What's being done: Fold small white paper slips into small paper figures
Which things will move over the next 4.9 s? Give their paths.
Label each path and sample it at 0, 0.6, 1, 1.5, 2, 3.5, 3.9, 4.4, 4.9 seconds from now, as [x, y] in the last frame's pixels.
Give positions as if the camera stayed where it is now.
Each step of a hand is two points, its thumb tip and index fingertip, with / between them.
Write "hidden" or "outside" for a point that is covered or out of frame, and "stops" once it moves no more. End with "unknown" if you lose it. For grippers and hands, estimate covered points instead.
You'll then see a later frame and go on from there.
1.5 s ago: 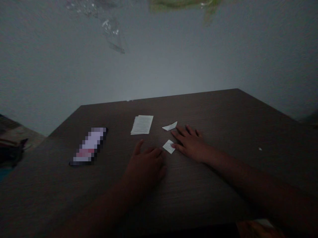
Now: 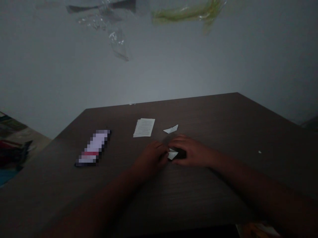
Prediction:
small folded white paper slip: [172, 154] [169, 151] [168, 148] [168, 143] [167, 140] [170, 147] [170, 147] [171, 151] [169, 148]
left hand: [166, 154]/[169, 156] [164, 149]/[166, 147] [163, 146]/[163, 147] [162, 149]/[163, 143] [162, 145]/[162, 145] [164, 150]/[164, 152] [165, 151]/[164, 153] [166, 155]/[167, 154] [165, 150]/[165, 151]
right hand: [170, 163]/[165, 154] [170, 149]/[166, 146] [174, 150]/[166, 148] [173, 145]/[171, 146] [171, 143]/[171, 144] [170, 145]/[171, 148] [169, 147]/[171, 148] stops

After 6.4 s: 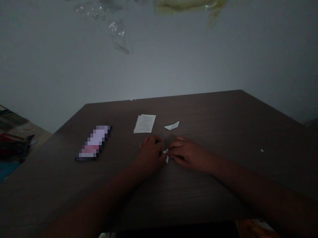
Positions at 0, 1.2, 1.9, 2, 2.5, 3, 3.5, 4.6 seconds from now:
left hand: [163, 154]/[161, 156] [165, 158]/[164, 156] [162, 154]/[163, 158] [163, 154]/[163, 158] [162, 155]/[162, 158] [164, 156]/[163, 157] [165, 157]/[168, 158] [162, 156]/[166, 160]
right hand: [170, 157]/[168, 162] [174, 150]/[169, 150] [168, 154]/[172, 153] [168, 154]/[171, 152] [167, 157]/[170, 150] [169, 154]/[169, 145] [169, 155]/[173, 149] [172, 159]/[172, 149]

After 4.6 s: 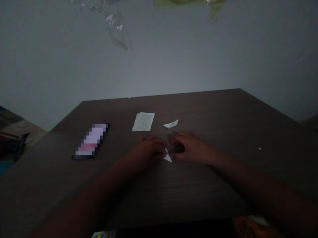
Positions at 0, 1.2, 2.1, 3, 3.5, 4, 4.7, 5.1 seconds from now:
small folded white paper slip: [167, 156] [167, 156] [168, 156] [168, 155] [167, 153] [167, 152] [170, 148] [169, 148]
left hand: [161, 155]/[165, 158] [162, 155]/[167, 149] [163, 156]/[162, 144] [163, 155]/[164, 155] [162, 153]/[165, 155] [161, 151]/[164, 154] [168, 152]/[166, 151] [168, 152]/[166, 148]
right hand: [171, 157]/[171, 147] [167, 151]/[171, 148] [167, 142]/[173, 144] [169, 168]/[168, 152] [168, 163]/[167, 150] [167, 163]/[168, 149] [167, 158]/[167, 144] [168, 157]/[166, 146]

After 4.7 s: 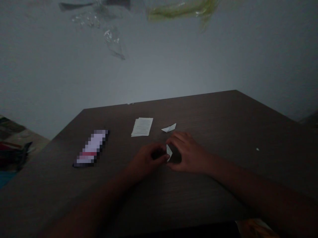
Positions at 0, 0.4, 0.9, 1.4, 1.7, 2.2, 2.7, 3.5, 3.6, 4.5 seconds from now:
small folded white paper slip: [169, 153] [168, 152] [167, 150] [167, 150] [167, 148] [166, 146] stops
left hand: [168, 157]/[166, 155] [167, 156]/[165, 153] [167, 154]/[163, 150] [167, 153]/[164, 151] [166, 151]/[162, 147] [165, 149]/[164, 142] [164, 150]/[165, 146] [161, 151]/[162, 140] [161, 150]/[161, 139] unknown
right hand: [166, 162]/[166, 149] [167, 162]/[164, 150] [167, 162]/[162, 148] [165, 151]/[165, 145] [166, 148]/[166, 145] [166, 146]/[162, 141] [165, 145]/[167, 142] [166, 154]/[167, 142] [166, 155]/[168, 142] [165, 151]/[169, 143]

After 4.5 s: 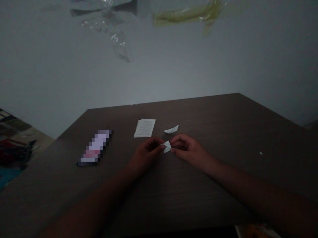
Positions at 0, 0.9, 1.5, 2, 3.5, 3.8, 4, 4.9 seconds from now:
right hand: [167, 152]/[171, 145] [168, 148]/[172, 151] [167, 148]/[171, 147] [167, 148]/[171, 145] [165, 153]/[170, 152] [166, 150]/[171, 150] [168, 147]/[168, 146] [172, 148]/[168, 150]

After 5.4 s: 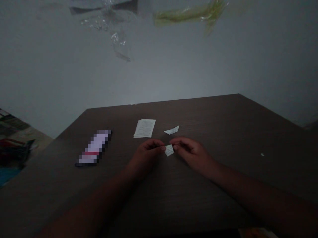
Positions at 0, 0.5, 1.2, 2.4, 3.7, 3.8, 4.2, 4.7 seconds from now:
small folded white paper slip: [169, 150] [168, 149] [169, 151] [171, 157] [173, 158] stops
left hand: [169, 148]/[163, 148] [167, 147]/[161, 149] [169, 150]/[164, 156] [167, 173]/[169, 168] [167, 165]/[176, 163] [165, 161]/[172, 160] [167, 160]/[171, 162] [168, 162]/[170, 159]
right hand: [170, 148]/[167, 147] [166, 152]/[168, 149] [167, 153]/[168, 151] [172, 160]/[169, 160] [173, 155]/[171, 160] [173, 155]/[171, 159] [174, 155]/[172, 158] [176, 157]/[175, 159]

